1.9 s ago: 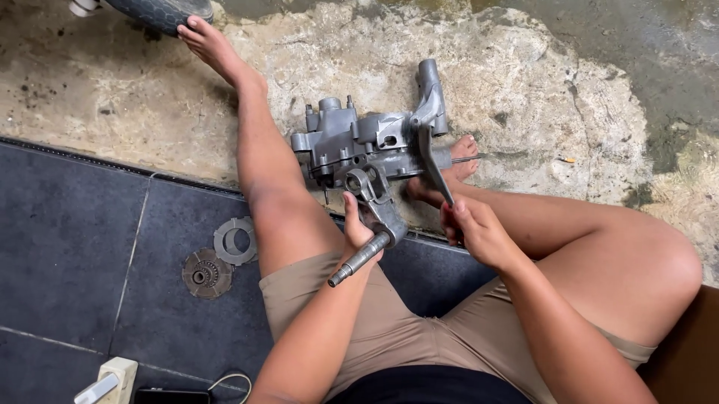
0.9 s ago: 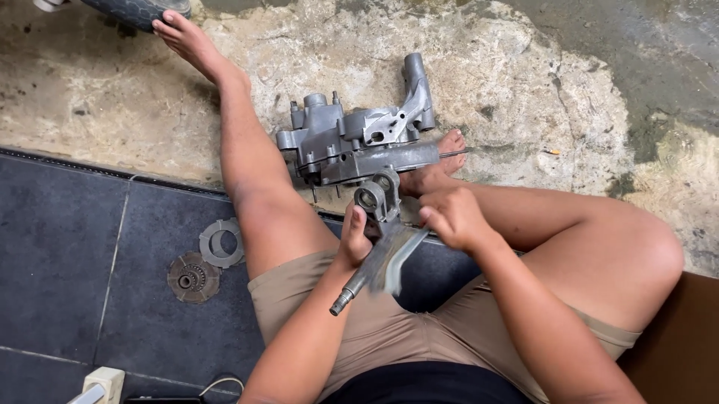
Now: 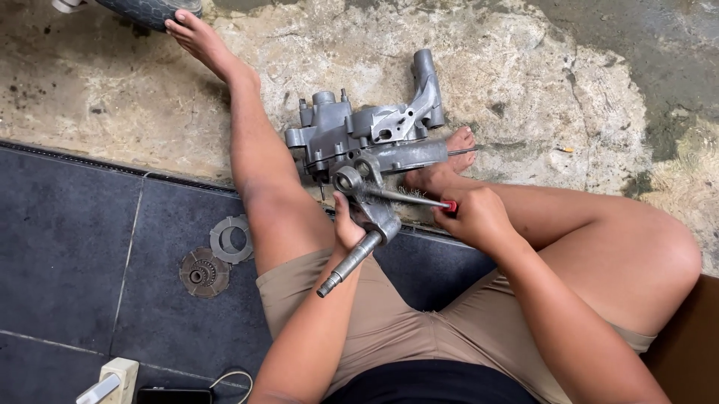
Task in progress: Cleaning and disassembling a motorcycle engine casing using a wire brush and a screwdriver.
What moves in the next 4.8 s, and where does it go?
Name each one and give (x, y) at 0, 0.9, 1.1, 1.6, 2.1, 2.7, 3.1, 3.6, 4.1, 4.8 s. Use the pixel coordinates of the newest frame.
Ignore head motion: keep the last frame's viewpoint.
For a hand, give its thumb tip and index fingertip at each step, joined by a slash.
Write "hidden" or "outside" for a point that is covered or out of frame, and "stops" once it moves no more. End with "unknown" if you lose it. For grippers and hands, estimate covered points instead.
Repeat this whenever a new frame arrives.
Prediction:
gray metal forked arm with axle shaft: (379, 223) (384, 236) (390, 237) (392, 240) (389, 236) (384, 237) (374, 229) (365, 228) (373, 226) (377, 235)
wire brush with red handle: (411, 199) (422, 223) (435, 212) (436, 216) (420, 241) (426, 210) (394, 249) (401, 240) (403, 235) (413, 214)
left hand: (337, 196)/(358, 179) (355, 216)/(369, 203) (355, 211)/(385, 198) (373, 220)/(400, 198) (376, 208)/(391, 189) (349, 219)/(369, 192) (342, 212)/(369, 191) (324, 217)/(339, 191) (347, 211)/(367, 191) (346, 217)/(358, 191)
right hand: (437, 212)/(453, 212) (438, 209)/(451, 206) (445, 205)/(458, 202) (441, 202)/(455, 200) (419, 214)/(428, 213) (436, 202)/(450, 201) (409, 222)/(422, 218) (415, 216)/(432, 211) (417, 212)/(429, 208) (421, 200)/(435, 204)

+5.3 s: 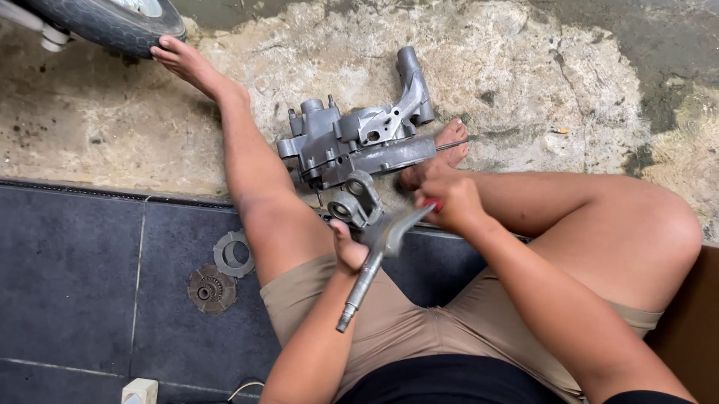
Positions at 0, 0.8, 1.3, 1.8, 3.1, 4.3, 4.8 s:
wire brush with red handle: (407, 223) (408, 248) (402, 246) (395, 220) (414, 215) (404, 224) (416, 210)
left hand: (338, 219)/(349, 204) (336, 231)/(373, 217) (351, 227)/(361, 204) (330, 217)/(332, 215) (339, 224)/(367, 201) (330, 208)/(358, 180) (330, 204)/(359, 181)
right hand: (414, 200)/(426, 200) (400, 217)/(423, 220) (396, 220)/(417, 220) (405, 208)/(425, 206) (417, 210)/(429, 206) (429, 204)/(434, 196) (434, 196)/(439, 189)

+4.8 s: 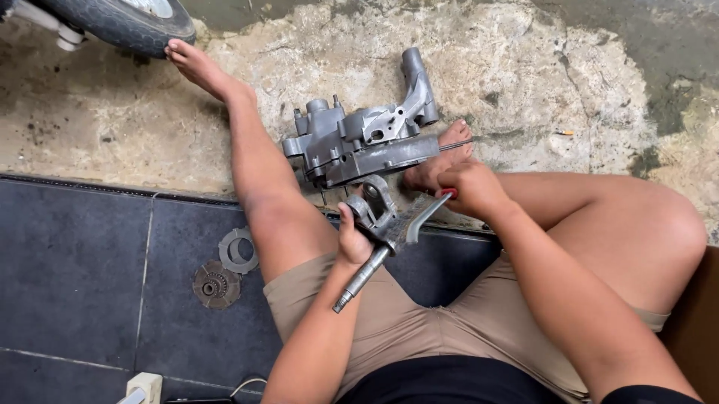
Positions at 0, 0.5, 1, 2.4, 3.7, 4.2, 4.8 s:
wire brush with red handle: (426, 213) (404, 261) (408, 224) (415, 220) (402, 211) (405, 220) (399, 213)
left hand: (341, 204)/(370, 183) (342, 203)/(372, 184) (340, 204)/(369, 186) (342, 204)/(370, 186) (348, 243)/(365, 193) (378, 248)/(368, 197) (378, 245)/(365, 193)
right hand: (445, 200)/(450, 193) (406, 220)/(420, 222) (434, 201)/(437, 196) (427, 211)/(434, 204) (423, 222)/(438, 221) (437, 227)/(453, 232) (426, 225)/(443, 230)

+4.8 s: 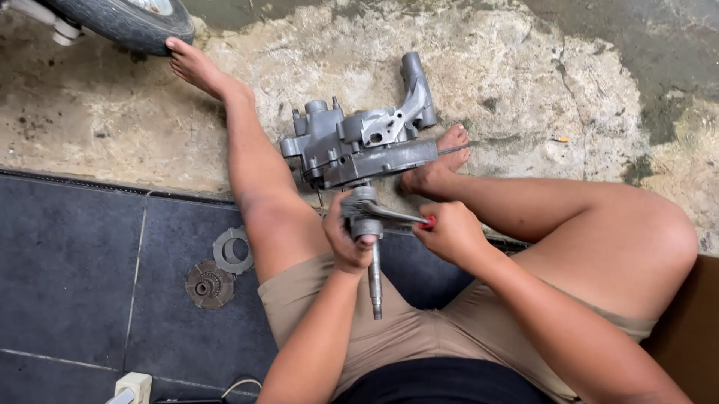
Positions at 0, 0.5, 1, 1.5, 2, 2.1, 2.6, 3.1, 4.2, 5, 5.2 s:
wire brush with red handle: (394, 215) (395, 219) (394, 217) (383, 210) (383, 206) (387, 214) (381, 209) (392, 218) (425, 193) (398, 220) (392, 219)
left hand: (375, 247)/(362, 195) (364, 247)/(359, 197) (360, 244)/(359, 195) (360, 239)/(362, 203) (354, 220)/(342, 197) (344, 239)/(352, 194) (370, 252)/(371, 205) (348, 239)/(362, 201) (321, 237)/(342, 194) (364, 252)/(364, 202) (348, 247)/(363, 207)
right hand: (421, 228)/(438, 233) (424, 235)/(440, 243) (425, 231)/(441, 238) (418, 224)/(433, 228) (421, 217)/(434, 225) (424, 230)/(435, 237) (423, 233)/(436, 243) (433, 237)/(443, 243) (464, 215)/(480, 221) (417, 232)/(431, 233) (413, 234)/(426, 237)

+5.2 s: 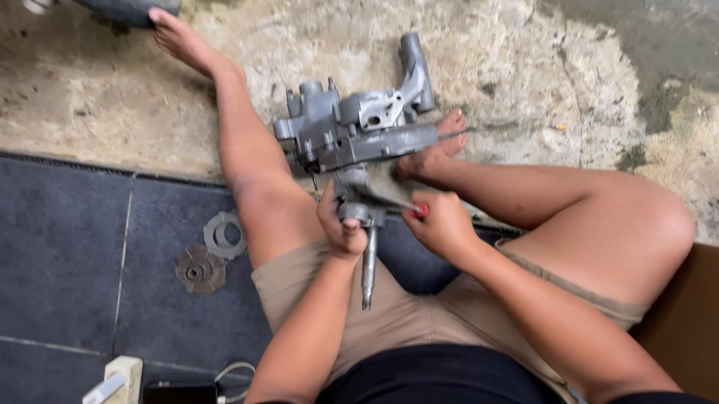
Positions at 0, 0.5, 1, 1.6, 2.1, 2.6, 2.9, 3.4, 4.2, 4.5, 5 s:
wire brush with red handle: (386, 201) (385, 201) (398, 202) (400, 197) (406, 201) (406, 199) (404, 197) (406, 202) (393, 195) stops
left hand: (344, 227)/(359, 187) (335, 223)/(346, 173) (328, 216)/(346, 172) (367, 219)/(371, 180) (364, 222)/(361, 178) (373, 225)/(368, 181) (386, 228)/(376, 189) (353, 220)/(352, 176) (385, 220)/(372, 180) (369, 223)/(364, 180) (389, 223)/(379, 197)
right hand: (408, 216)/(421, 219) (412, 213)/(427, 221) (428, 219)/(440, 228) (424, 212)/(440, 221) (438, 217)/(454, 225) (433, 212)/(448, 221) (421, 211)/(436, 219) (435, 218)/(449, 226) (422, 204)/(438, 213) (420, 208)/(439, 216) (415, 206)/(432, 213)

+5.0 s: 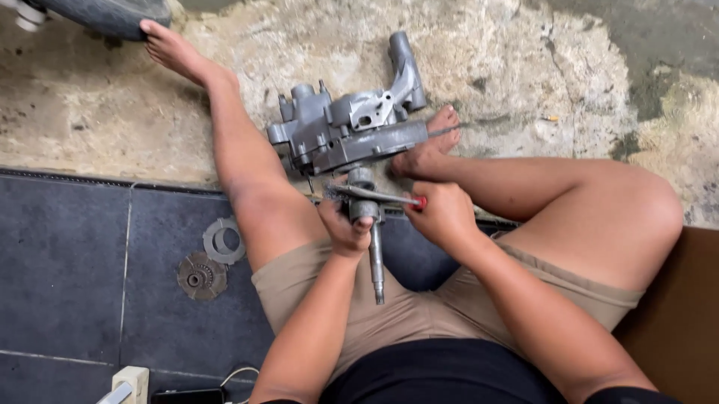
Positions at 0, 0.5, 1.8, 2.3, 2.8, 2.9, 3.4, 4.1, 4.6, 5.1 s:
gray metal forked arm with axle shaft: (370, 214) (376, 219) (356, 219) (364, 222) (369, 218) (364, 215) (372, 218) (377, 216) (372, 221) (363, 216)
wire brush with red handle: (382, 196) (386, 204) (395, 215) (392, 205) (389, 200) (391, 200) (389, 192) (392, 191) (394, 197) (404, 208)
left hand: (378, 221)/(369, 196) (388, 233)/(371, 184) (319, 221)/(335, 178) (339, 230)/(354, 182) (339, 219)/(355, 184) (337, 220)/(346, 179) (352, 211)/(361, 179) (360, 213)/(357, 181) (359, 216)/(362, 177) (344, 221)/(345, 177)
right hand: (407, 203)/(425, 209) (410, 215)/(424, 218) (417, 234)/(429, 241) (429, 228)/(441, 233) (431, 215)/(445, 220) (428, 213)/(442, 222) (417, 209)/(435, 216) (410, 215)/(424, 223) (415, 222)/(428, 227) (420, 229)/(432, 236)

